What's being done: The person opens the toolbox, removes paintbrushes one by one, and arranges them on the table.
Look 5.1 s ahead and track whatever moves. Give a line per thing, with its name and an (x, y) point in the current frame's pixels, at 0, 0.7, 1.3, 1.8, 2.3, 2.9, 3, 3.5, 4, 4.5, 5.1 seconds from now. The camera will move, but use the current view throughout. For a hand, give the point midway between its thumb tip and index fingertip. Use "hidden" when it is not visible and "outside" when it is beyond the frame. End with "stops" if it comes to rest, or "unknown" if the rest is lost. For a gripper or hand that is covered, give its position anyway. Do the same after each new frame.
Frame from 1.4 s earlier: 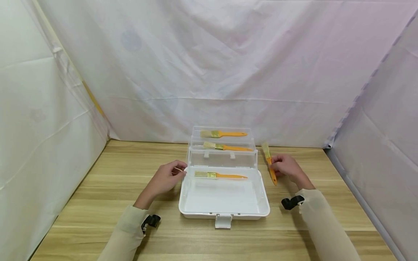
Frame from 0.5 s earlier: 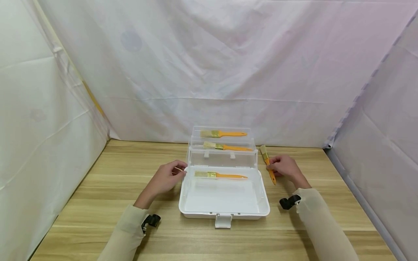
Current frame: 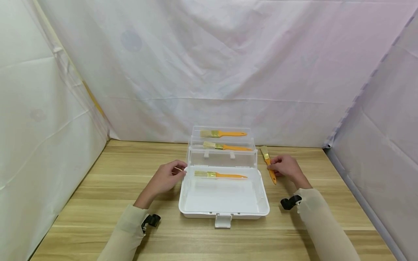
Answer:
right hand: (271, 167) (271, 167) (272, 161) (269, 154) (255, 155) (234, 164) (231, 165) (220, 172) (219, 173) (218, 176) (222, 178)

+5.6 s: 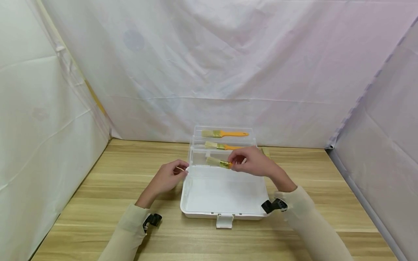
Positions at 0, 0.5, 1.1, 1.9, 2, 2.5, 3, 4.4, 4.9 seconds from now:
orange-handled paintbrush: (233, 166) (246, 162) (265, 155) (276, 158) (277, 159) (282, 162) stops
right hand: (231, 167) (245, 161) (265, 151) (276, 154) (278, 155) (283, 158) (283, 161) stops

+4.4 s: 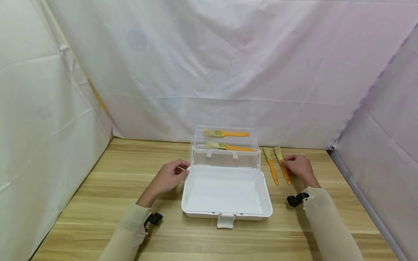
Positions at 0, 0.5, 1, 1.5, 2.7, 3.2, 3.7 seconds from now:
right hand: (285, 163) (284, 164) (285, 163) (286, 161) (264, 142) (241, 140) (231, 144)

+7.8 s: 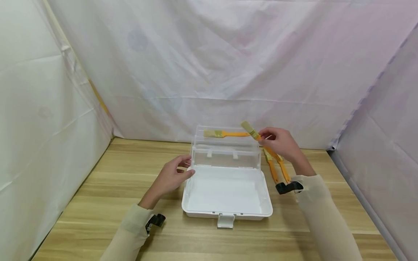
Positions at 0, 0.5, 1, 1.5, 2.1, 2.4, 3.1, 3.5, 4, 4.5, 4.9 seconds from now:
orange-handled paintbrush: (263, 142) (268, 145) (275, 152) (283, 158) (293, 164) stops
right hand: (260, 139) (267, 143) (275, 150) (283, 156) (294, 161) (295, 162) stops

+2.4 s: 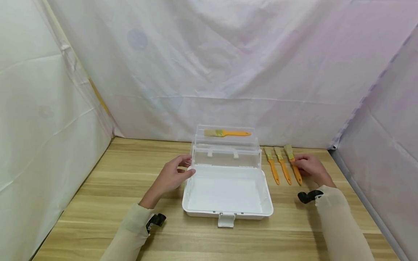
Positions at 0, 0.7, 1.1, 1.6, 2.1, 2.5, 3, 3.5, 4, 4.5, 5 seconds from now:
right hand: (296, 161) (295, 163) (295, 164) (296, 164) (296, 164) (297, 164) (295, 159) (286, 152) (277, 145) (265, 133) (248, 125)

